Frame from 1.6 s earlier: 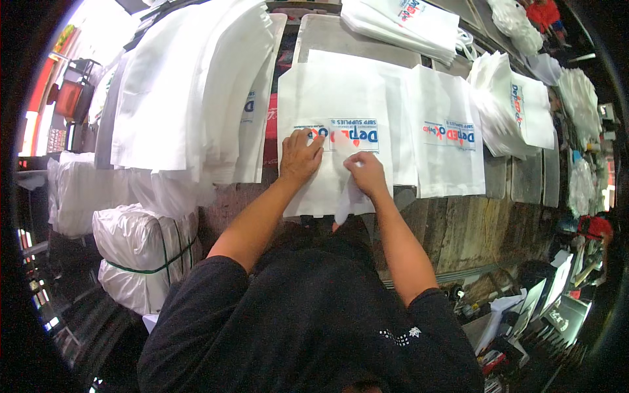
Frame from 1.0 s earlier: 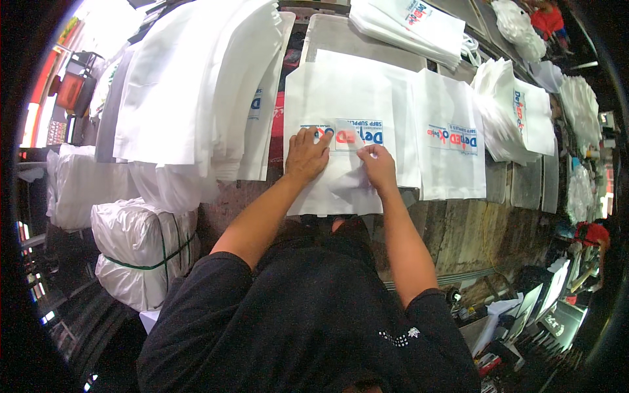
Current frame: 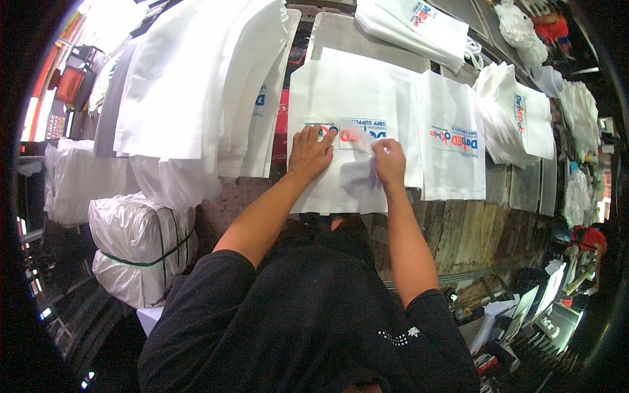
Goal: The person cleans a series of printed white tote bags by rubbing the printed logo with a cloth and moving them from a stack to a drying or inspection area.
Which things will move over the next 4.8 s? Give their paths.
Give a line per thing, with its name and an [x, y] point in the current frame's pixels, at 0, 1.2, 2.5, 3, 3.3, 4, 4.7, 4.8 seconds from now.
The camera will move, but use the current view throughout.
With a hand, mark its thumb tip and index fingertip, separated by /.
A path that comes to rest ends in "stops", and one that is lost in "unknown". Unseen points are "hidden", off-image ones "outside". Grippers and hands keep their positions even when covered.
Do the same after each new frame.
white wiping cloth: [362, 165] [372, 124] [338, 114] [336, 114] [337, 112] [355, 138] [361, 138] [363, 134]
right hand: [377, 142]/[379, 142] [341, 128]/[344, 122] [314, 133]/[315, 127] [306, 135]/[306, 126] [312, 129]/[313, 121] [304, 153]/[312, 142] [321, 141]/[325, 141] [322, 140]/[328, 139]

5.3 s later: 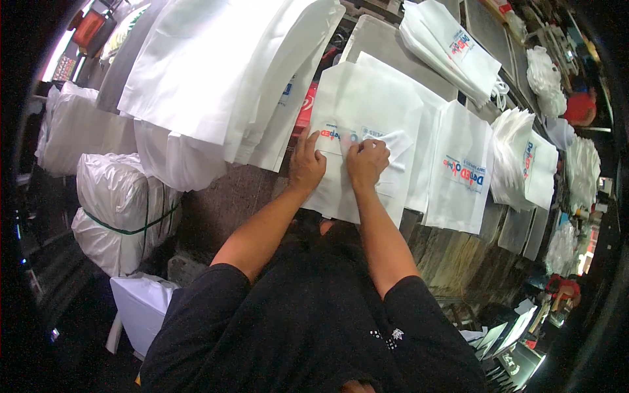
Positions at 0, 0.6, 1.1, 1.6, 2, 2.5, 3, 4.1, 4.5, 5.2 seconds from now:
white wiping cloth: [395, 153] [410, 170] [425, 198] [473, 234] [490, 248] [498, 218] [497, 188] [461, 263] [423, 272] [434, 255]
printed white tote bag: [362, 140] [362, 140] [362, 140] [362, 140] [362, 140] [347, 143] [353, 144] [440, 130] [554, 186] [441, 168]
printed white tote bag: [461, 169] [461, 169] [461, 169] [461, 169] [461, 169] [461, 169] [461, 169] [461, 169] [461, 169] [432, 224]
left hand: [317, 150]/[317, 129] [317, 150]/[317, 130] [319, 149]/[319, 129] [355, 161]/[357, 131] [356, 164]/[356, 131] [292, 161]/[264, 144] [295, 175]/[290, 177] [413, 77]/[409, 57] [567, 174]/[567, 157] [398, 193]/[392, 192]
right hand: [358, 143]/[364, 142] [378, 148]/[387, 150] [422, 166]/[424, 170] [487, 242]/[482, 244] [507, 250]/[501, 248] [529, 222]/[528, 216] [518, 177]/[513, 173] [472, 240]/[469, 234] [456, 247]/[453, 231] [457, 228]/[456, 231]

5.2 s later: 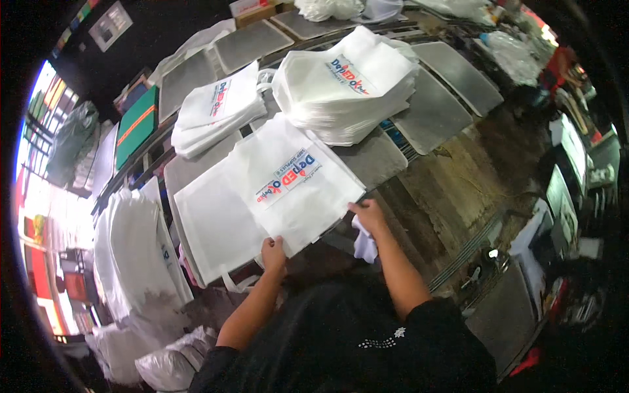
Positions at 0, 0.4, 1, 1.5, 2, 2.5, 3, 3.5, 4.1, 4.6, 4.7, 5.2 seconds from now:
white wiping cloth: [364, 241] [368, 209] [421, 193] [512, 278] [476, 351] [399, 185] [251, 216] [247, 220] [311, 210] [248, 194] [261, 198] [269, 201]
printed white tote bag: [293, 182] [288, 172] [358, 131] [527, 193] [504, 299] hidden hidden hidden hidden hidden hidden hidden
printed white tote bag: [336, 222] [318, 220] hidden hidden hidden hidden hidden hidden hidden hidden hidden hidden
printed white tote bag: hidden hidden hidden hidden hidden hidden [115, 255] [98, 187] [225, 185] [228, 234] stops
left hand: [280, 236]/[279, 239] [270, 207]/[270, 207] [329, 134]/[294, 110] [519, 182]/[515, 179] [452, 261]/[458, 248] [394, 198]/[386, 179] [117, 267]/[104, 267] [92, 247]/[92, 238] [186, 236]/[190, 230] [202, 254]/[188, 245] [224, 235]/[211, 220] [240, 239]/[227, 222]
right hand: [350, 203]/[365, 201] [340, 180]/[347, 173] [408, 161]/[400, 155] [536, 266]/[537, 264] [496, 348]/[497, 356] [404, 172]/[409, 156] [250, 205]/[248, 192] [246, 205]/[247, 190] [320, 186]/[322, 173] [245, 202]/[241, 192] [241, 222]/[240, 219] [249, 213]/[250, 210]

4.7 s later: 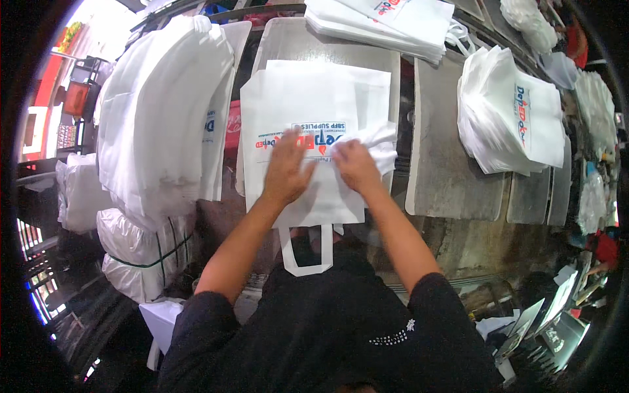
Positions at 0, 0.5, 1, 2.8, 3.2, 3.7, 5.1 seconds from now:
white wiping cloth: [379, 147] [382, 153] [378, 134] [333, 151] [335, 145] [305, 147] [372, 167]
left hand: [313, 158]/[309, 132] [321, 167]/[319, 139] [323, 168]/[320, 137] [289, 167]/[271, 135] [283, 165]/[262, 135] [256, 167]/[241, 139] [325, 151]/[326, 142]
right hand: [338, 153]/[338, 148] [348, 147]/[350, 142] [356, 137]/[359, 133] [298, 147]/[302, 141] [293, 140]/[298, 135] [272, 153]/[275, 148] [333, 166]/[339, 162]

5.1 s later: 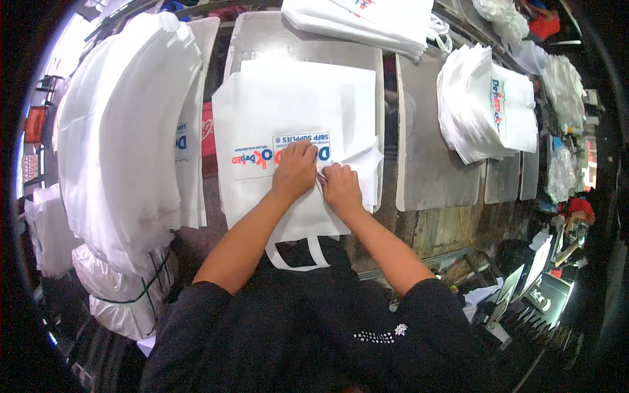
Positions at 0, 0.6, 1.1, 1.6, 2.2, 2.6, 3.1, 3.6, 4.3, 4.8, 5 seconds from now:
white wiping cloth: [362, 169] [378, 128] [385, 128] [383, 128] [383, 128] [383, 128] [384, 129] [383, 129] [383, 129] [384, 130] [321, 147]
left hand: [314, 157]/[314, 148] [323, 134]/[326, 123] [320, 137]/[325, 132] [300, 156]/[306, 150] [299, 171]/[309, 156] [297, 185]/[302, 163] [294, 192]/[298, 167] [291, 197]/[288, 177] [300, 192]/[291, 158] [299, 194]/[295, 171] [298, 193]/[291, 171]
right hand: [321, 171]/[327, 167] [332, 118]/[336, 111] [335, 117]/[337, 111] [333, 117]/[336, 111] [332, 118]/[336, 111] [332, 118]/[336, 110] [333, 118]/[336, 110] [334, 116]/[338, 110] [334, 115]/[338, 110] [334, 115]/[333, 110] [300, 165]/[300, 158]

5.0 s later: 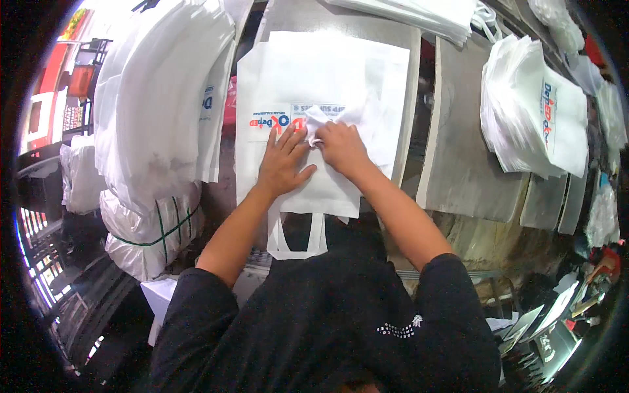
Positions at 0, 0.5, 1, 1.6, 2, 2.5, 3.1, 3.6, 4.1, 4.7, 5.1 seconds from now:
white wiping cloth: [339, 120] [346, 122] [368, 129] [355, 117] [348, 118] [341, 121] [391, 132] [391, 148] stops
left hand: [312, 165]/[308, 142] [315, 164]/[306, 140] [319, 163]/[309, 140] [295, 152]/[289, 129] [301, 155]/[294, 128] [294, 150]/[285, 123] [297, 135]/[292, 115] [297, 135]/[293, 118] [292, 136]/[291, 118] [285, 140]/[284, 121] [280, 146]/[278, 129]
right hand: [318, 137]/[320, 131] [319, 138]/[322, 131] [326, 134]/[332, 130] [310, 121]/[316, 119] [307, 117]/[313, 112] [298, 112]/[305, 109] [368, 122]/[382, 107] [323, 139]/[327, 134] [305, 148]/[312, 141] [295, 152]/[301, 147] [286, 171]/[291, 167]

